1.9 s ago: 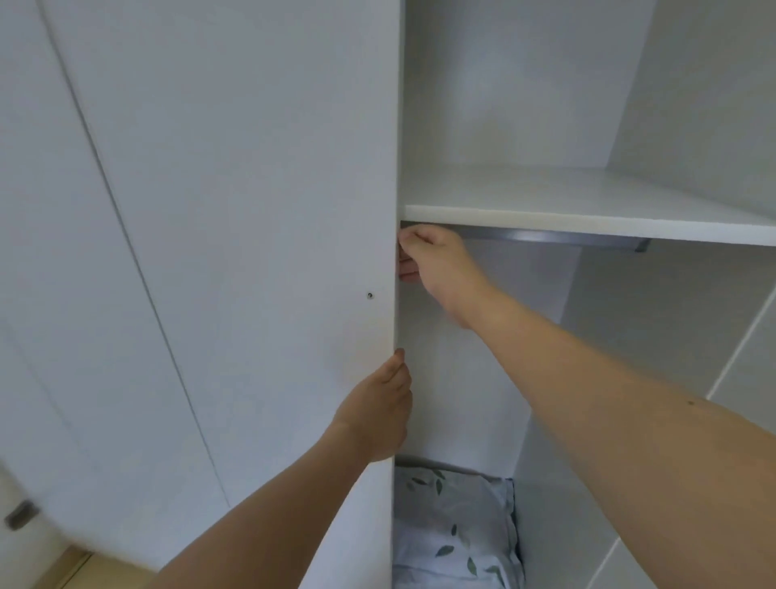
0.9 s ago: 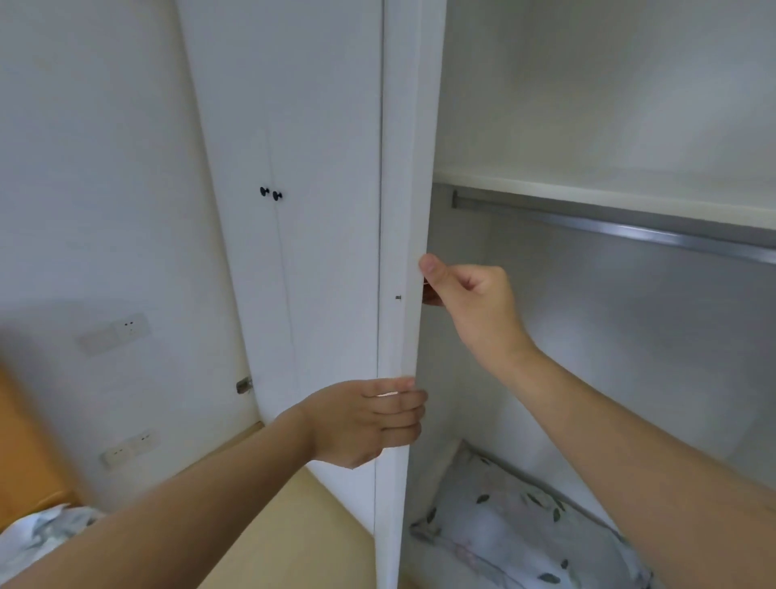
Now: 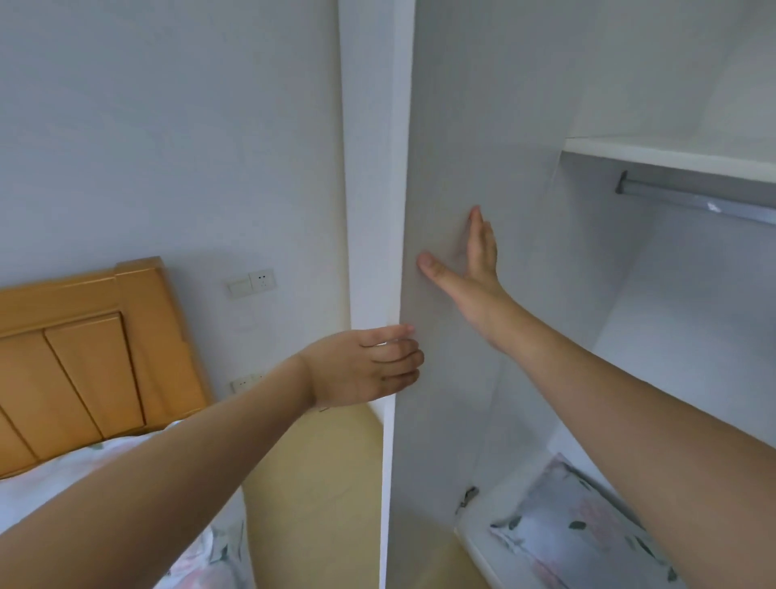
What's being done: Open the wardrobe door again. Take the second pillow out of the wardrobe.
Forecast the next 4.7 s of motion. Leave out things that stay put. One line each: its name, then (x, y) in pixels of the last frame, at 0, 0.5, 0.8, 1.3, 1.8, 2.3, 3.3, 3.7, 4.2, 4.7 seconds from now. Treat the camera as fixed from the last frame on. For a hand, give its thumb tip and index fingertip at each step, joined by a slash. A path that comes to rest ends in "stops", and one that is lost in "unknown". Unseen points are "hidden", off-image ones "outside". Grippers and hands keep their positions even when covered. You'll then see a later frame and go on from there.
white wardrobe door without knob: (467, 304) (447, 270) (437, 275) (399, 236) stops
floral pillow: (582, 534) (582, 534) (582, 534) (582, 534) (582, 534) (582, 534) (582, 534) outside (631, 588) (602, 567)
left hand: (393, 359)/(413, 358) (344, 312)/(367, 311) (348, 311)/(370, 310) (482, 356)/(507, 332) (576, 341)/(596, 323) (584, 406)/(593, 396) (564, 569)/(583, 552) (561, 572)/(582, 549) (569, 559)/(576, 554) (566, 529)/(574, 529)
right hand: (417, 252)/(474, 202) (380, 233)/(433, 192) (403, 240)/(435, 201) (601, 316)/(621, 293) (661, 344)/(681, 327) (665, 447)/(685, 430) outside/(620, 583) outside/(617, 579) outside (608, 559)/(609, 551)

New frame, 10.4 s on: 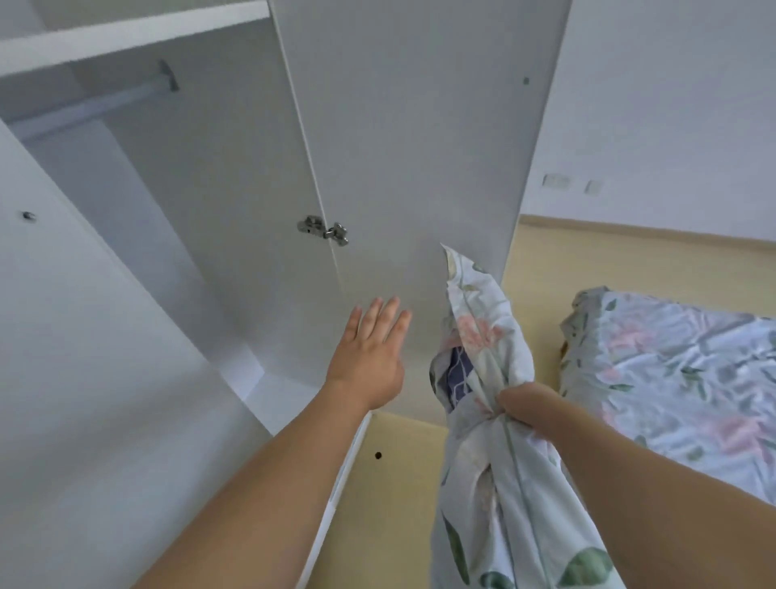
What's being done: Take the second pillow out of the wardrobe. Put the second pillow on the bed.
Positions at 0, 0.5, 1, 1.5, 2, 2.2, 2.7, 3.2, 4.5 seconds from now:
white wardrobe door with black knob: (418, 182) (418, 182) (432, 116) (442, 151) (360, 192) (281, 216) (244, 211) (241, 217) (385, 211)
floral pillow: (497, 443) (597, 376) (597, 334) (574, 362) (485, 410) (429, 431) (381, 442) (387, 446) (609, 316)
left hand: (394, 353)/(405, 305) (528, 254)/(551, 210) (534, 207)/(535, 178) (537, 240)/(517, 237) (402, 321)/(387, 322) (301, 336)/(285, 319) (241, 340)/(237, 292) (234, 336)/(221, 289) (562, 273)/(568, 275)
right hand: (505, 404)/(508, 406) (605, 339)/(612, 343) (606, 306)/(598, 317) (568, 330)/(579, 328) (474, 384)/(486, 376) (423, 407)/(436, 390) (378, 435)/(398, 406) (388, 435)/(395, 402) (617, 321)/(621, 297)

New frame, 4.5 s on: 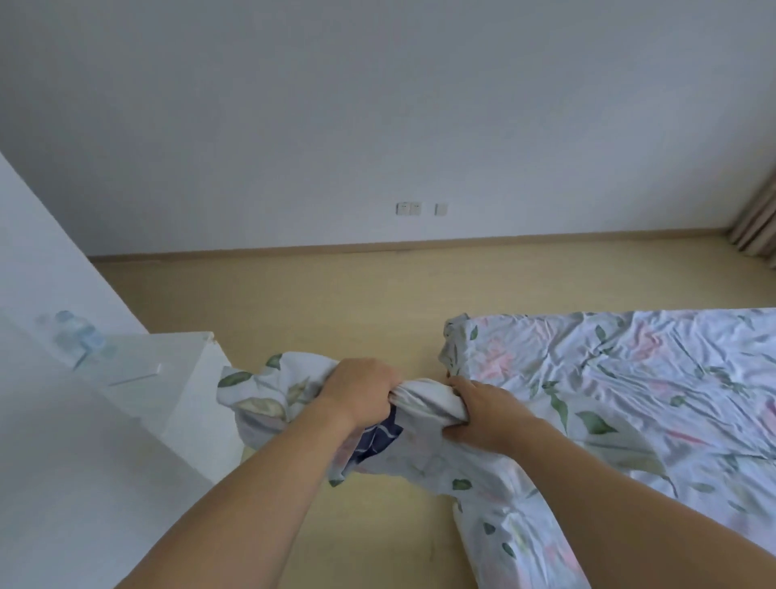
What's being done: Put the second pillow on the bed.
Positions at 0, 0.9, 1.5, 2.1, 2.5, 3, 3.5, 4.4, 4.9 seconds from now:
floral pillow: (436, 431) (446, 302) (492, 251) (465, 188) (489, 176) (551, 147) (603, 134) (764, 144) outside
left hand: (376, 391)/(381, 394) (407, 261)/(411, 264) (461, 217)/(466, 218) (446, 164)/(447, 164) (474, 154)/(476, 155) (543, 127)/(543, 128) (604, 116)/(604, 115) (773, 127)/(772, 131) outside
right hand: (447, 432)/(449, 392) (466, 301)/(469, 295) (511, 252)/(515, 249) (479, 190)/(482, 189) (503, 178)/(505, 177) (564, 151)/(567, 149) (616, 138)/(617, 139) outside outside

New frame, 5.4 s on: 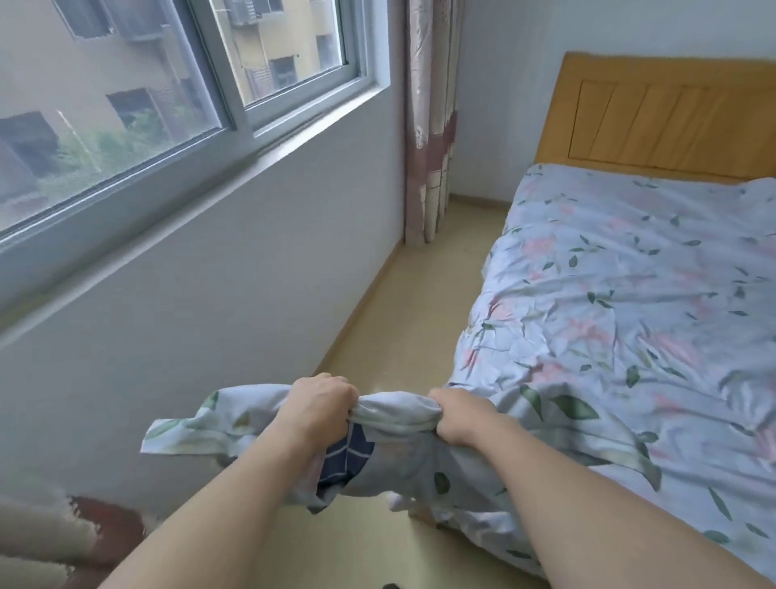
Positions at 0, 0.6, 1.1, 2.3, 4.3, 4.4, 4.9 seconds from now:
floral pillow: (418, 447) (385, 295) (429, 242) (538, 129) (601, 179) (600, 177) (601, 186)
left hand: (333, 413)/(342, 414) (351, 254)/(358, 258) (408, 208)/(411, 212) (527, 112)/(526, 115) (595, 174)/(607, 171) (606, 176)/(618, 173) (606, 187)/(615, 185)
right hand: (447, 420)/(437, 416) (417, 292)/(417, 289) (453, 240)/(454, 239) (557, 130)/(557, 129) (629, 196)/(625, 204) (646, 191)/(639, 198) (657, 207)/(658, 211)

